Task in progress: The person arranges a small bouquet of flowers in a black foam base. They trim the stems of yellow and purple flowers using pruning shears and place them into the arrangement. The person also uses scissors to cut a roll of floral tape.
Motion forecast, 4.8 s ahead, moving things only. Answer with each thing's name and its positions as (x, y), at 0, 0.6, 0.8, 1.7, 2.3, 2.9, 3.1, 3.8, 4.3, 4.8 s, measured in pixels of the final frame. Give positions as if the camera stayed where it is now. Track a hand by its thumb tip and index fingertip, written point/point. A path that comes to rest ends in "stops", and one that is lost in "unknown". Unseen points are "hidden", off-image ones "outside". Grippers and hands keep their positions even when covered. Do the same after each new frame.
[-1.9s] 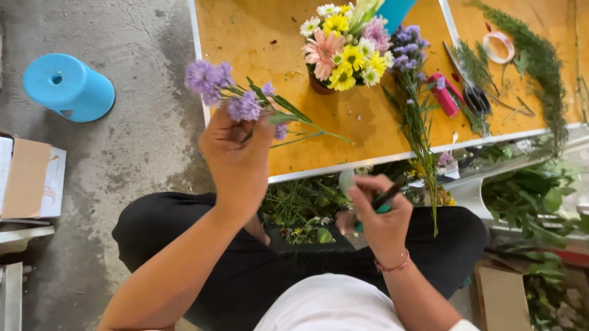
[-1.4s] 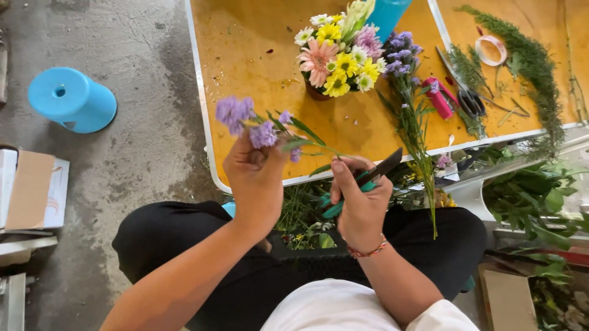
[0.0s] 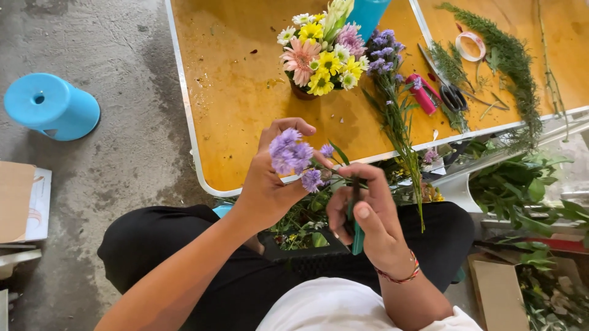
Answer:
green utility knife: (357, 221) (377, 195) (372, 193) (347, 224) (353, 225) (376, 235) (391, 219) (383, 200) (365, 194) (332, 218)
dense purple flower cluster: (292, 154) (321, 160) (327, 159) (286, 149) (290, 155) (282, 199) (283, 200) (298, 136) (278, 130) (275, 139)
small sparse purple flower sprig: (327, 165) (330, 189) (330, 190) (330, 163) (333, 169) (339, 182) (339, 189) (337, 156) (317, 150) (316, 154)
left hand: (322, 175)/(328, 167) (336, 184)/(337, 169) (337, 186)/(340, 166) (321, 168)/(313, 141) (325, 172)/(327, 165) (310, 182)/(326, 193) (319, 194)/(327, 197) (326, 160)/(316, 158) (306, 150)/(305, 147) (306, 155)/(297, 161)
right hand: (361, 206)/(343, 177) (340, 185)/(341, 183) (339, 187)/(341, 188) (359, 188)/(329, 157) (363, 186)/(326, 161) (373, 213)/(358, 210) (360, 200)/(364, 184) (361, 173)/(365, 166) (345, 180)/(356, 160) (333, 182)/(315, 160)

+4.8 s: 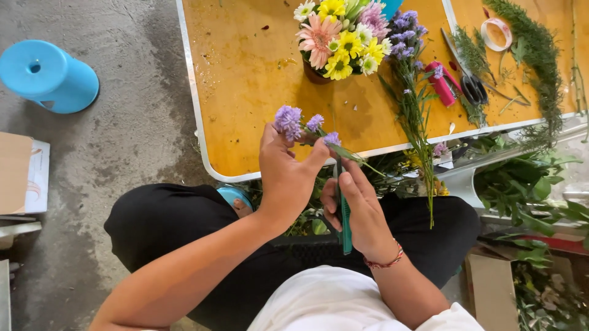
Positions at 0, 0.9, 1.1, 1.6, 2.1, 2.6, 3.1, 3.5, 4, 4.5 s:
green utility knife: (344, 210) (341, 211) (338, 203) (333, 183) (357, 164) (349, 170) (350, 164) (358, 150) (364, 132) (358, 150)
dense purple flower cluster: (289, 123) (301, 135) (293, 121) (260, 93) (269, 89) (270, 89) (281, 88) (280, 100) (354, 151) (274, 85)
small sparse purple flower sprig: (331, 142) (332, 143) (330, 134) (310, 116) (315, 121) (322, 119) (319, 117) (315, 118) (316, 110) (312, 121)
left hand: (321, 142)/(311, 149) (318, 144)/(301, 159) (314, 137)/(301, 147) (295, 120)/(289, 124) (298, 126)/(294, 128) (304, 119)/(310, 125) (299, 117)/(294, 127) (301, 122)/(297, 122) (323, 126)/(316, 132) (295, 114)/(287, 120)
right hand: (348, 172)/(329, 148) (340, 170)/(332, 144) (341, 164)/(332, 135) (317, 177)/(313, 163) (324, 148)/(329, 149) (328, 150)/(330, 153) (322, 150)/(324, 153) (325, 148)/(326, 148) (332, 144)/(336, 146) (326, 146)/(327, 150)

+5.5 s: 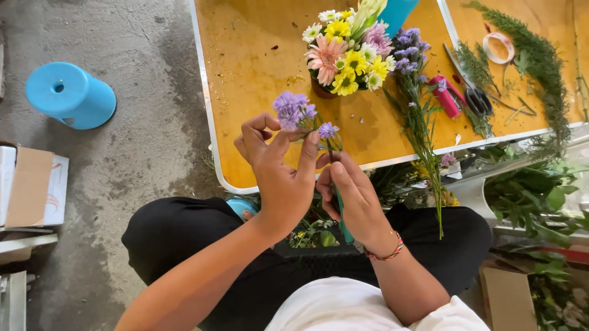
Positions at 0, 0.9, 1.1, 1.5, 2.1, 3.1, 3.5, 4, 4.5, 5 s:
green utility knife: (341, 202) (335, 193) (317, 151) (309, 147) (297, 142) stops
dense purple flower cluster: (294, 111) (273, 103) (237, 85) (319, 85) (397, 139) (363, 75) (360, 74) (357, 81) (383, 23) (383, 23)
small sparse purple flower sprig: (329, 134) (327, 123) (334, 118) stops
left hand: (315, 132)/(310, 139) (303, 128)/(301, 131) (277, 114)/(283, 113) (300, 114)/(301, 109) (366, 143)/(369, 140) (346, 87)/(345, 85) (344, 87)/(344, 86) (346, 89)/(344, 90) (273, 65)/(281, 44) (301, 43)/(289, 36)
right hand: (335, 163)/(314, 169) (327, 159)/(309, 168) (317, 157)/(314, 153) (285, 140)/(285, 129) (376, 153)/(386, 142) (362, 79)/(368, 79) (359, 80)/(366, 84) (358, 87)/(366, 87) (416, 91)/(436, 76) (374, 112)/(380, 96)

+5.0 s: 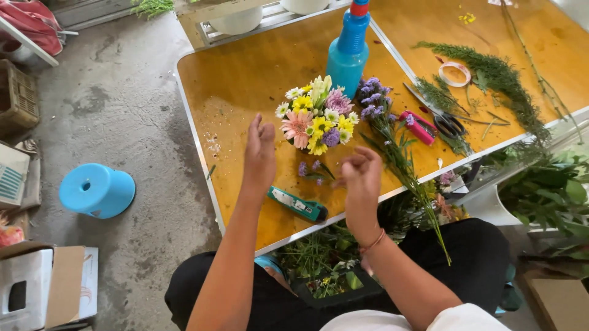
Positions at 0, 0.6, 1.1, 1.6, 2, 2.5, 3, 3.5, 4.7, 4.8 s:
small sparse purple flower sprig: (316, 171) (316, 171) (316, 171) (316, 161) (308, 172) (296, 167) (308, 172) (272, 156) (342, 187) (342, 187)
mixed flower arrangement in a small pot: (316, 117) (307, 115) (306, 110) stops
left hand: (270, 127)/(262, 119) (269, 132)/(272, 134) (269, 136)/(266, 138) (283, 167)/(285, 168) (327, 188)/(319, 177) (320, 184)/(315, 174) (322, 192)/(318, 182) (298, 175)/(293, 167) (342, 214)/(335, 191) (344, 214)/(336, 194)
right hand: (345, 165)/(349, 150) (371, 123)/(355, 122) (352, 145)/(350, 137) (338, 177)/(340, 173) (332, 187)/(340, 174) (326, 190)/(323, 184) (330, 183)/(326, 177) (338, 185)/(333, 184) (353, 186)/(343, 183) (353, 189)/(344, 184)

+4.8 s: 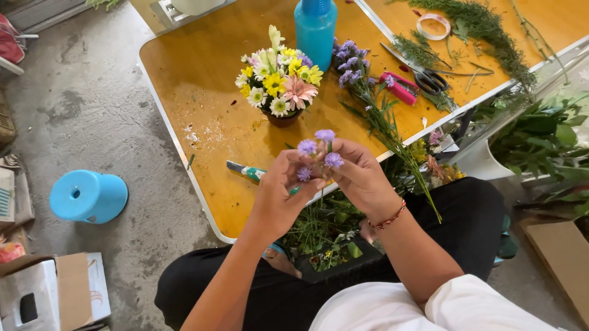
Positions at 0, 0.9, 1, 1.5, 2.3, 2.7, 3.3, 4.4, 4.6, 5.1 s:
green utility knife: (263, 177) (268, 175) (284, 169) (356, 132) (404, 137) (358, 168) (351, 171) (312, 163) (321, 162) (345, 180)
small sparse purple flower sprig: (319, 154) (198, 145) (173, 155) (230, 150) (235, 162) stops
long leafy purple flower stem: hidden hidden hidden hidden (337, 92) (279, 148) (271, 158) (258, 156) (259, 159) (261, 143)
left hand: (323, 181)/(314, 162) (234, 143)/(222, 142) (211, 143)/(199, 146) (255, 151)/(247, 148) (299, 157)/(299, 147) (297, 164)/(291, 158) (285, 160)/(280, 153) (246, 190)/(220, 189) (213, 175)/(197, 176) (259, 151)/(254, 150)
right hand: (332, 155)/(323, 151) (277, 188)/(275, 171) (294, 187)/(294, 165) (351, 143)/(352, 132) (382, 134)/(382, 131) (340, 165)/(337, 166) (332, 168)/(332, 167) (313, 170)/(306, 157) (322, 166)/(319, 159) (330, 169)/(329, 167)

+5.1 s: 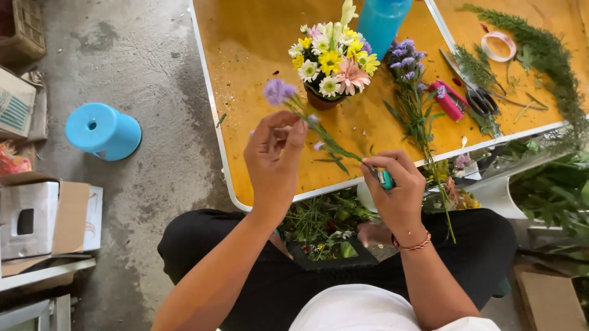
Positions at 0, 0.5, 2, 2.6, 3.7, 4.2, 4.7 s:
green utility knife: (384, 177) (388, 180) (353, 185) (353, 187) (360, 153) (371, 141) (371, 141)
long leafy purple flower stem: (306, 120) (306, 122) (312, 136) (314, 140) (266, 103) (360, 128) (444, 106)
left hand: (306, 126)/(300, 123) (318, 138)/(312, 127) (330, 144)/(326, 141) (333, 149)/(329, 144) (288, 125)/(278, 107) (347, 156)/(337, 127) (360, 167)/(355, 149)
right hand: (364, 164)/(363, 161) (360, 167)/(363, 156) (364, 171)/(345, 151) (361, 171)/(344, 161) (358, 164)/(358, 153) (354, 154)/(349, 147) (415, 121)/(414, 122)

